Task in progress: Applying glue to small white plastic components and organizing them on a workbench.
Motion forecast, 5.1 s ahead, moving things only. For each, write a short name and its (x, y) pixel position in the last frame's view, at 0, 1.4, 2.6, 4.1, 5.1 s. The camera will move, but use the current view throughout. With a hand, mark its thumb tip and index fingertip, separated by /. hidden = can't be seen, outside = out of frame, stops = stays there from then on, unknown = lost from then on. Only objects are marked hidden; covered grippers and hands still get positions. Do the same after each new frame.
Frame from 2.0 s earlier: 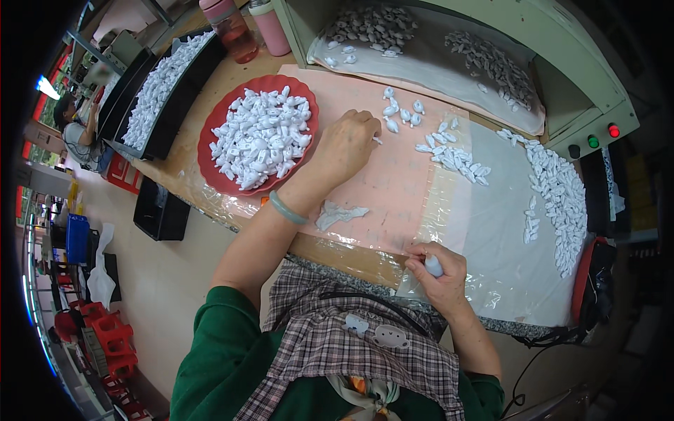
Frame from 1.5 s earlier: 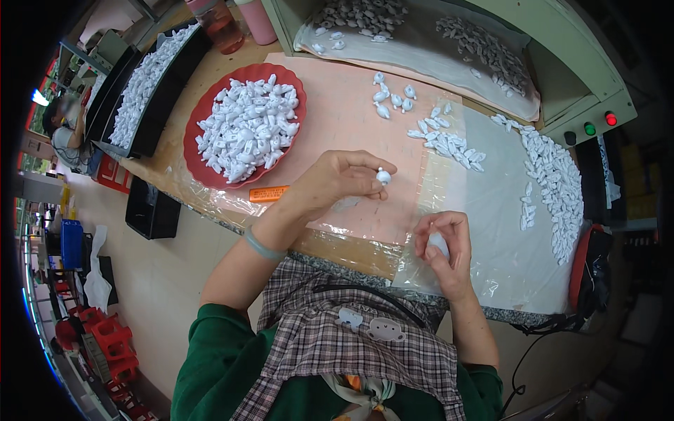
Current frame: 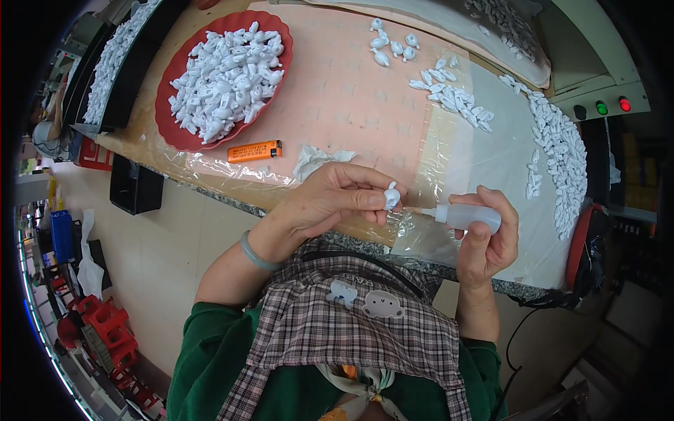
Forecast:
translucent glue bottle: (465, 217) (462, 221) (493, 151) (434, 208) (432, 213)
white plastic figurine head: (392, 197) (386, 202) (383, 183) (390, 201) (389, 206)
left hand: (383, 199)/(399, 186) (381, 202)/(389, 192) (379, 186)/(385, 174) (387, 209)/(390, 194) (384, 216)/(390, 200)
right hand: (478, 226)/(484, 186) (466, 231)/(476, 202) (475, 148)/(483, 135) (400, 212)/(407, 204) (396, 219)/(405, 210)

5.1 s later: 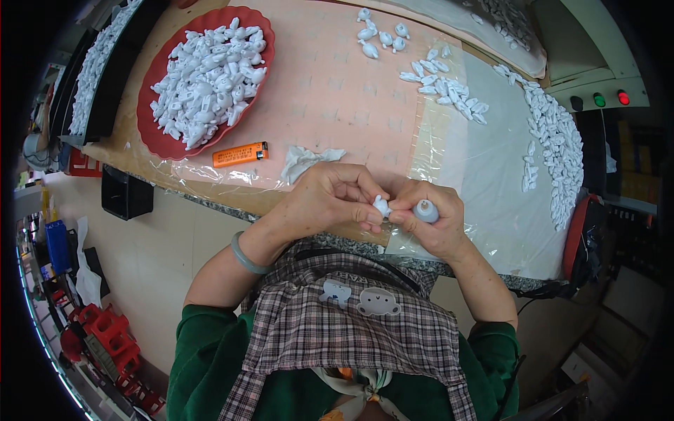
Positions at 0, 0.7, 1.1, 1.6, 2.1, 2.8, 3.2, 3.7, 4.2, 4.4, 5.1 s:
translucent glue bottle: (425, 210) (450, 195) (440, 192) (435, 195) (451, 181) (457, 204) (453, 207) (450, 207) (451, 208) stops
white plastic figurine head: (380, 205) (314, 136) hidden hidden hidden hidden hidden hidden hidden hidden hidden
white plastic figurine body: (388, 212) (335, 140) hidden hidden hidden hidden hidden hidden hidden hidden hidden
white plastic figurine head: (370, 49) (370, 49) (370, 49) (374, 50) (374, 160) (373, 184) (374, 186) (374, 190) (373, 201) stops
left hand: (376, 215)/(381, 199) (316, 154)/(314, 123) (276, 73)/(280, 41) (365, 54)/(375, 45) (362, 167)/(382, 147) (358, 184)/(380, 173) (359, 185)/(381, 175) (362, 190)/(385, 178) (362, 199)/(382, 188) stops
right hand: (388, 218)/(397, 209) (420, 190)/(424, 180) (411, 186)/(415, 183) (403, 196)/(411, 187) (440, 183)/(444, 164) (467, 212)/(474, 169) (463, 215)/(469, 175) (457, 215)/(464, 178) (458, 219)/(465, 183) (457, 222)/(465, 186) (449, 223)/(462, 192)

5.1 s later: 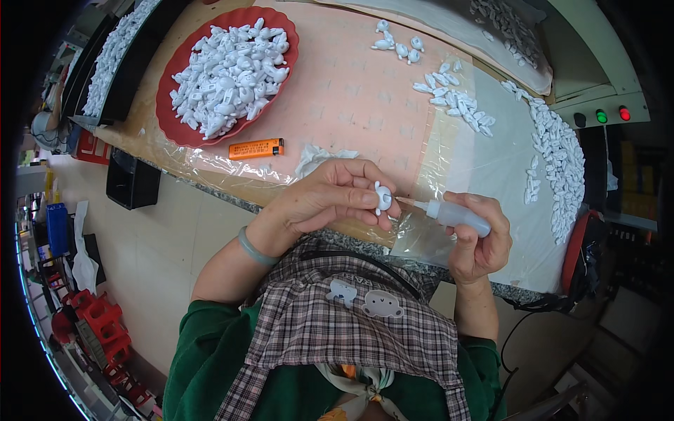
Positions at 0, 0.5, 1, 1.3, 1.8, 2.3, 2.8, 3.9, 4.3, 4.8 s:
translucent glue bottle: (457, 216) (458, 219) (471, 196) (471, 162) (432, 91) (451, 107) (451, 191) (435, 211) stops
white plastic figurine head: (382, 198) (382, 195) (381, 191) (380, 191) (382, 195) (382, 186) (390, 186) (389, 208) (389, 209) (390, 202)
white plastic figurine body: (421, 87) (421, 87) (421, 87) (421, 87) (422, 99) (422, 111) (409, 187) (397, 213) (396, 215) (397, 207)
left hand: (374, 195)/(391, 187) (374, 192)/(387, 186) (374, 189)/(386, 185) (374, 189)/(386, 185) (377, 195)/(392, 188) (378, 188)/(391, 179) (386, 191)/(397, 178) (385, 215)/(390, 200) (383, 218)/(389, 202) (387, 213)/(396, 195)
right hand: (455, 225)/(468, 197) (461, 234)/(473, 197) (469, 201)/(480, 176) (458, 166)/(471, 148) (426, 95)/(432, 81) (431, 109)/(432, 104) (423, 189)/(423, 184) (400, 215)/(405, 208) (399, 219)/(406, 211) (400, 214)/(407, 205)

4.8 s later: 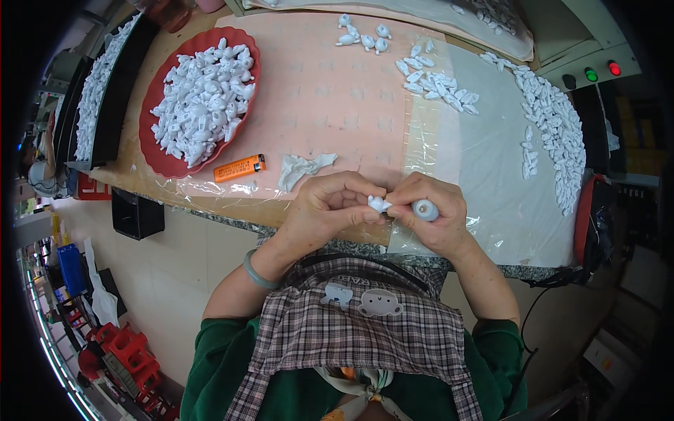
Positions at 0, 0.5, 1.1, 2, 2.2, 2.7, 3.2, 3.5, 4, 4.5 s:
translucent glue bottle: (424, 209) (436, 197) (427, 195) (457, 173) (463, 170) (462, 168) (466, 177) (467, 192) (460, 199) (457, 201)
white plastic figurine head: (376, 203) (233, 104) hidden hidden hidden hidden hidden hidden hidden hidden
white plastic figurine body: (385, 206) (242, 100) hidden hidden hidden hidden hidden hidden hidden hidden
white plastic figurine head: (347, 40) (347, 40) (352, 39) (367, 168) (369, 180) (362, 169) (370, 178) (375, 184) (378, 189) (379, 189)
left hand: (376, 214)/(382, 194) (235, 120)/(233, 94) (347, 46)/(348, 32) (355, 171)/(373, 154) (363, 183)/(376, 161) (354, 172)/(372, 153) (363, 184)/(378, 156) (362, 189)/(383, 169) (367, 196)/(387, 175) (366, 194)/(387, 175)
right hand: (389, 213)/(395, 203) (406, 195)/(411, 181) (396, 199)/(403, 182) (450, 175)/(458, 149) (458, 172)/(469, 144) (456, 171)/(466, 153) (462, 185)/(474, 153) (486, 204)/(480, 153) (474, 212)/(477, 165) (467, 211)/(471, 170)

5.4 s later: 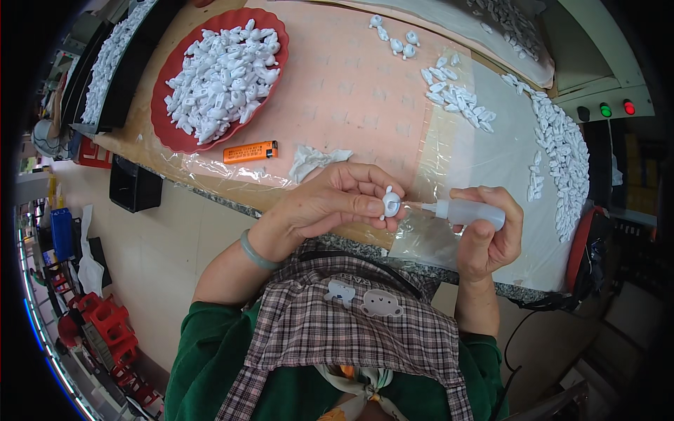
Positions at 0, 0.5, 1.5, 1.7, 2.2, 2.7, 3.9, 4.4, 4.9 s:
translucent glue bottle: (469, 214) (470, 214) (466, 211) (488, 188) (495, 155) (445, 98) (443, 200) (440, 214) (438, 215)
white plastic figurine head: (391, 203) (390, 202) (387, 190) (385, 188) (385, 188) (390, 191) (394, 197) (390, 211) (389, 212)
white plastic figurine body: hidden hidden hidden hidden hidden hidden (406, 202) (400, 216) (398, 218)
left hand: (380, 207)/(399, 192) (379, 204)/(399, 191) (381, 194)/(392, 181) (377, 192)/(389, 179) (377, 190)/(388, 177) (381, 193)/(393, 182) (390, 209)/(395, 189) (384, 226)/(390, 203) (384, 229)/(388, 205)
right hand: (480, 228)/(486, 185) (481, 230)/(489, 188) (475, 224)/(484, 187) (494, 194)/(499, 167) (475, 155)/(483, 140) (441, 103)/(444, 89) (410, 207)/(418, 198) (405, 223)/(413, 214) (403, 224)/(411, 216)

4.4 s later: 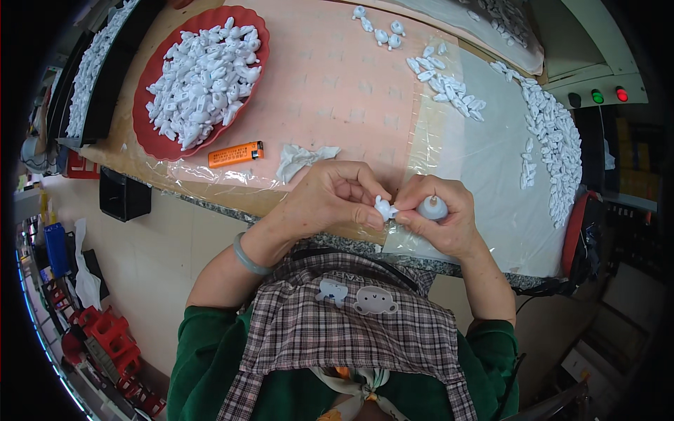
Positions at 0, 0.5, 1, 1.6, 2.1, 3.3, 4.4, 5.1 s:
translucent glue bottle: (433, 207) (431, 209) (431, 214) (444, 193) (433, 188) (450, 180) (466, 196) (460, 197)
white plastic figurine head: (382, 207) (381, 209) (384, 206) (332, 142) hidden hidden hidden hidden
white plastic figurine body: (393, 212) (391, 214) (392, 212) (351, 145) hidden hidden hidden hidden
white plastic figurine head: (380, 36) (380, 36) (380, 36) (380, 36) (380, 36) (377, 96) (383, 175) (384, 179)
left hand: (377, 222)/(381, 198) (377, 226)/(379, 201) (380, 225)/(385, 201) (331, 158)/(332, 131) (302, 63)/(309, 34) (377, 106)/(382, 87) (373, 179)/(391, 165) (376, 184)/(391, 168)
right hand: (397, 218)/(405, 210) (396, 219)/(404, 211) (396, 219)/(404, 211) (413, 195)/(423, 180) (406, 189)/(414, 179) (437, 180)/(445, 159) (476, 206)/(483, 161) (469, 206)/(476, 167)

